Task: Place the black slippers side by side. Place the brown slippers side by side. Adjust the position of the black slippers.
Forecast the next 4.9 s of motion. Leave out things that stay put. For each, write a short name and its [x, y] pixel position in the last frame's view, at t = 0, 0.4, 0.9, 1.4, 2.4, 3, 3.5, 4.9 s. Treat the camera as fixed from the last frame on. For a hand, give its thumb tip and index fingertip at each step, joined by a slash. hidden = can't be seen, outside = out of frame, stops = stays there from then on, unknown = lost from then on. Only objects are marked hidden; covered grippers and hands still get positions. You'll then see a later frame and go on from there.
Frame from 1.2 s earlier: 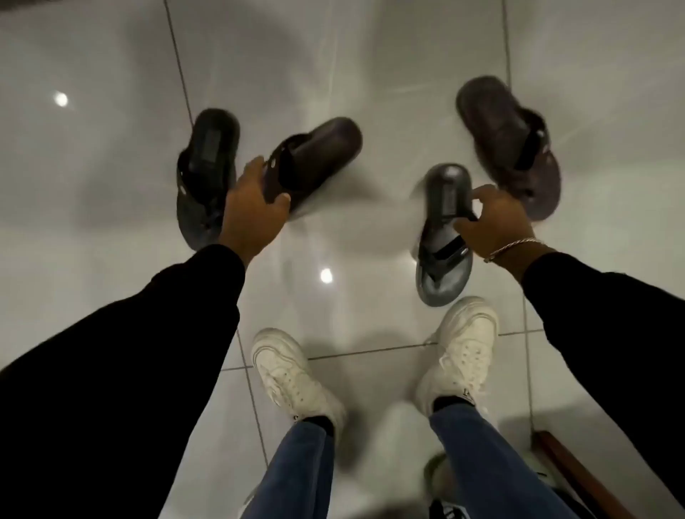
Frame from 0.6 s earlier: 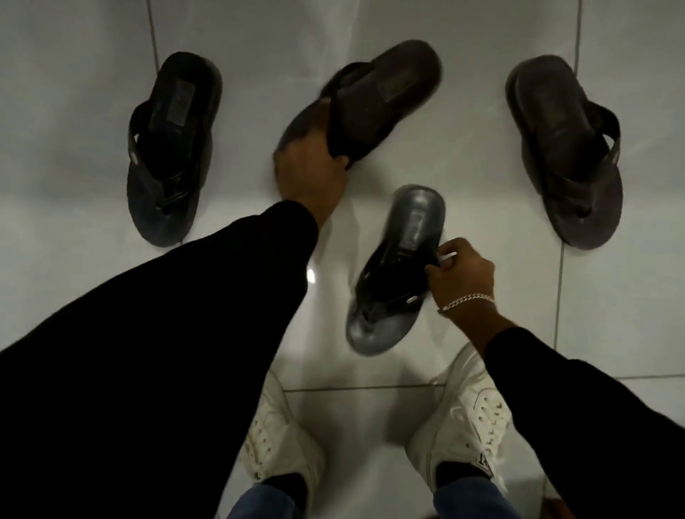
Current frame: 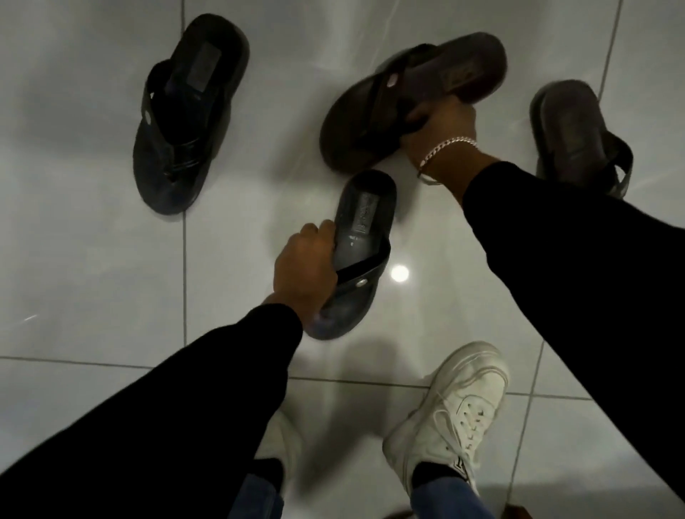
black slipper: [188, 113] [188, 113] [180, 104] [124, 106] [56, 99] [71, 114] stops
black slipper: [353, 255] [305, 202] [271, 139] [209, 144] [155, 129] stops
brown slipper: [411, 101] [482, 141] [472, 171] [465, 169] stops
brown slipper: [580, 155] [580, 155] [580, 155] [580, 155] [580, 155] [580, 155] [591, 174] [563, 145]
left hand: [321, 257]/[327, 241] [251, 198]/[253, 185] [221, 117]/[199, 99] [145, 130]/[139, 125] [69, 110]/[59, 104] [278, 165]/[283, 134] [417, 185]/[404, 122] [343, 143]/[338, 92]
right hand: [408, 136]/[403, 125] [482, 180]/[491, 179] [493, 176]/[510, 176] [365, 196]/[366, 165] [246, 224]/[250, 161] [366, 186]/[362, 167] [568, 200]/[586, 165] [423, 138]/[428, 111]

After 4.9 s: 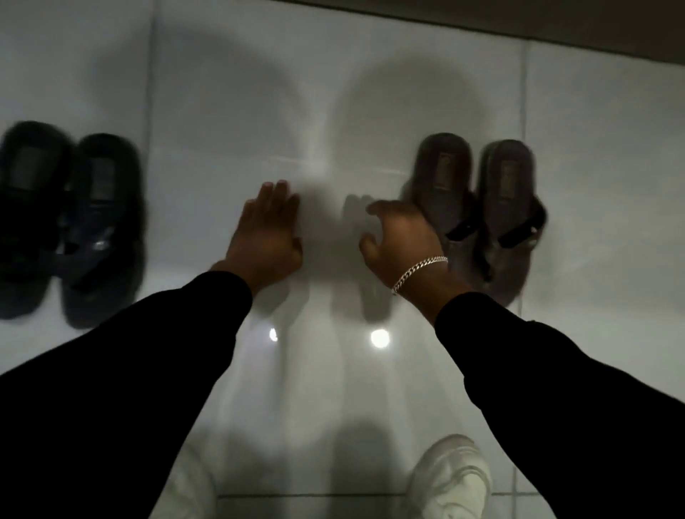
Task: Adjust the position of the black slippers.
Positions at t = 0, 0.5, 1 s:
black slipper: [24, 219] [5, 217] [17, 200]
black slipper: [102, 230] [100, 235] [111, 219]
left hand: [295, 239]/[291, 193] [42, 250]/[30, 243] [40, 217]/[32, 213]
right hand: [368, 237]/[372, 211] [277, 288]/[284, 253] [270, 283]/[279, 247]

